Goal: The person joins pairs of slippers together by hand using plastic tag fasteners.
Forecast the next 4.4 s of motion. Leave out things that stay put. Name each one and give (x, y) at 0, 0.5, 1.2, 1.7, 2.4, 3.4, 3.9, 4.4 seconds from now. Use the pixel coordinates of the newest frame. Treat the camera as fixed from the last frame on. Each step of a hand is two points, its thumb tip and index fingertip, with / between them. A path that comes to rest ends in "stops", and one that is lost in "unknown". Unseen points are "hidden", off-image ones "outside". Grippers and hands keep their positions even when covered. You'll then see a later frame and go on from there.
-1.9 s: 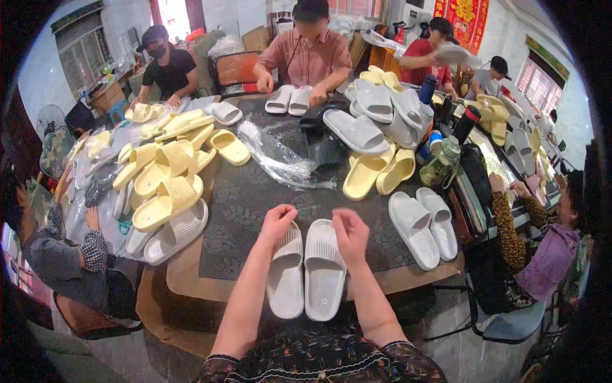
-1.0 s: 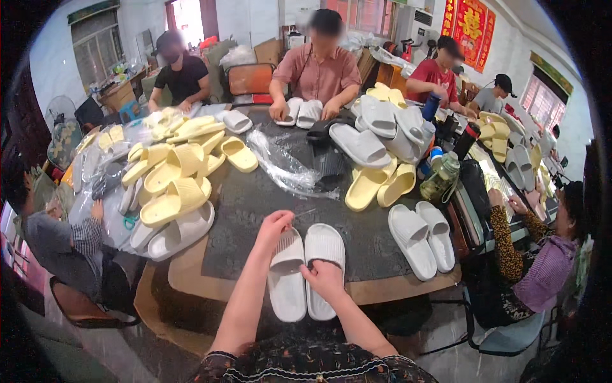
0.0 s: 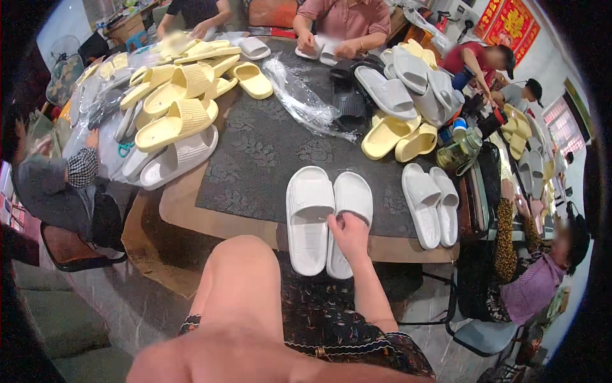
pair of light gray slippers: (329, 221) (422, 203) (399, 199) (399, 199) hidden hidden hidden hidden
single yellow slipper: (176, 124) (176, 124) (176, 124) (176, 124) (189, 125) (242, 162) stops
pair of yellow slippers: (174, 88) (174, 88) (174, 88) (174, 88) (174, 88) (216, 119) (217, 103) (316, 173)
left hand: (195, 371)/(212, 343) (192, 331)/(208, 316) (162, 325)/(178, 323) (136, 321)/(154, 323) (189, 118)/(187, 104) (199, 112)/(181, 89) (214, 76)/(205, 62) (299, 150)/(281, 112)
right hand: (330, 218)/(342, 228) (430, 202)/(437, 214) (338, 193)/(340, 191) (337, 195)/(339, 195) (332, 197)/(334, 195) (332, 198)/(334, 196) (332, 196)/(333, 193) (337, 206)/(365, 173)

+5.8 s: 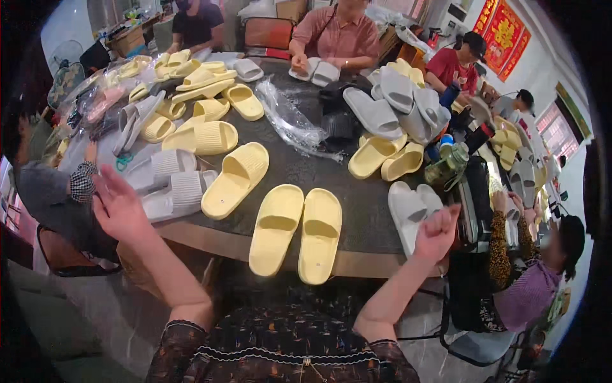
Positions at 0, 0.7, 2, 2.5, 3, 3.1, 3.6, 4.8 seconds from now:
left hand: (102, 201)/(106, 172) (294, 194)/(292, 188) (304, 170)/(304, 170) (306, 174)/(306, 173) (308, 175)/(308, 173) (305, 172)/(305, 170) stops
right hand: (449, 209)/(444, 204) (307, 197)/(310, 193) (314, 177)/(314, 176) stops

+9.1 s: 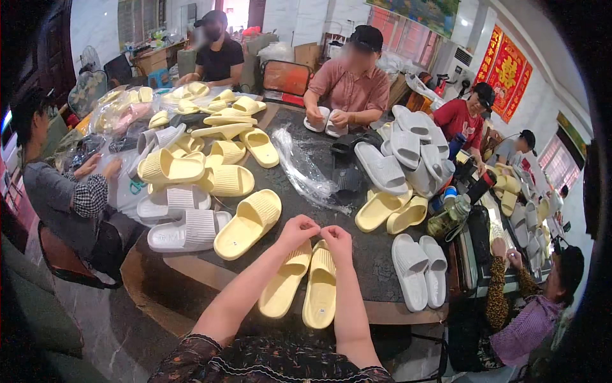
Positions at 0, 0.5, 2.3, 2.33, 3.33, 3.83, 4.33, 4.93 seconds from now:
pair of yellow slippers: (303, 282) (303, 282) (308, 282) (306, 282) (308, 281) (315, 289) (407, 269) (415, 267)
left hand: (317, 226)/(313, 225) (317, 227)/(314, 225) (325, 238)/(323, 211) (329, 242)/(336, 213) outside (255, 252)/(266, 238) (240, 274)/(239, 270) (177, 221)/(170, 193)
right hand: (324, 231)/(324, 231) (322, 231)/(323, 231) (307, 280)/(318, 278) (305, 280)/(316, 279) (309, 279)/(320, 278) (322, 287)/(329, 281) (420, 266)/(424, 266) (372, 272)/(376, 267)

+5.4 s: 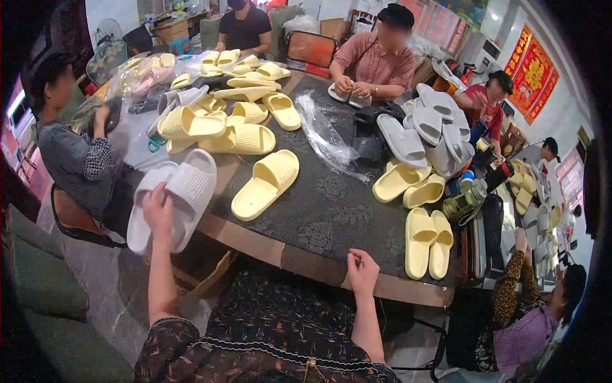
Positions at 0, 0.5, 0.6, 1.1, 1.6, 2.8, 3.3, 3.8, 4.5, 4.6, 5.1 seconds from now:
pair of gray ribbed slippers: (174, 203) (292, 233) (308, 230) (316, 236) (313, 237) (315, 248) stops
left hand: (168, 197)/(165, 185) (288, 235)/(291, 215) (314, 242)/(308, 211) (303, 236)/(303, 211) (325, 197)/(324, 191) (336, 190)/(336, 189) stops
right hand: (351, 254)/(354, 251) (321, 262)/(338, 238) (343, 248)/(360, 231) (363, 232)/(369, 223) (347, 231)/(347, 216) (341, 195)/(339, 194) (347, 194)/(345, 194) stops

